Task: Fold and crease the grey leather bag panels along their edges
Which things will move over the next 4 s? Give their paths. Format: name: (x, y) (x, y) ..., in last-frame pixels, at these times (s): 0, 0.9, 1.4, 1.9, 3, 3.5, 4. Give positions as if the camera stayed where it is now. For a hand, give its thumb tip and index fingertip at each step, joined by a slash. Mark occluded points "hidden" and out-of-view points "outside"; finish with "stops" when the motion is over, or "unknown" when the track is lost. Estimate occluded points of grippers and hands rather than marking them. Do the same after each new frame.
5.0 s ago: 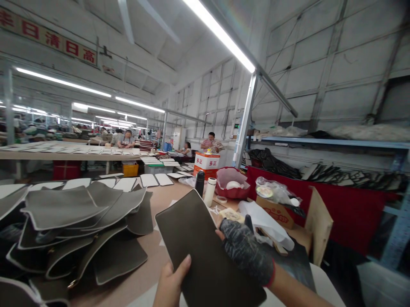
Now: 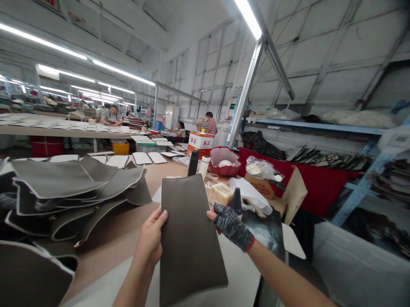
grey leather bag panel: (120, 184) (120, 184) (116, 187) (158, 219) (166, 239) (168, 240) (168, 248)
left hand: (171, 212)/(172, 206) (145, 211)/(146, 209) (106, 218)/(110, 214) (140, 211)/(140, 209) (173, 212)/(167, 225) (168, 215)/(165, 226) (166, 213)/(164, 226)

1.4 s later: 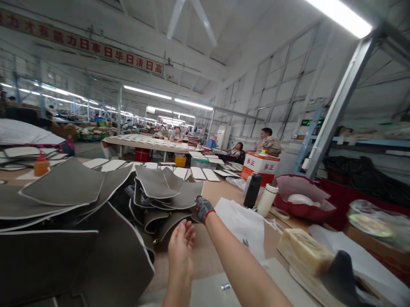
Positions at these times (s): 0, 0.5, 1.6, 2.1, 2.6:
grey leather bag panel: (187, 195) (231, 248) (245, 282) (247, 285) (250, 299)
left hand: (184, 224)/(186, 221) (212, 229)/(210, 226) (255, 250)/(244, 262) (249, 251)/(245, 265) (247, 247)/(244, 264)
right hand: (193, 193)/(190, 196) (264, 250)/(256, 239) (253, 253)/(257, 260) (263, 250)/(268, 258) (263, 284)/(261, 285)

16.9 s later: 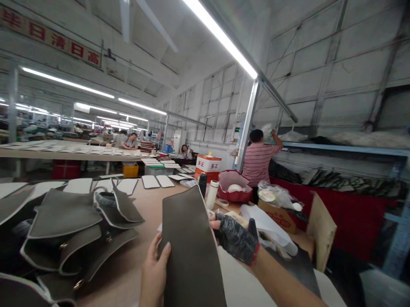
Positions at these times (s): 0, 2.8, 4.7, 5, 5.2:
grey leather bag panel: (190, 249) (152, 276) (192, 291) (197, 295) (198, 284)
left hand: (170, 243)/(162, 233) (179, 248)/(183, 261) (180, 264)/(188, 264) (182, 265)/(189, 269) (177, 264)/(184, 271)
right hand: (210, 222)/(211, 225) (194, 256)/(186, 248) (197, 248)/(200, 247) (198, 254)/(203, 244) (214, 239)/(214, 234)

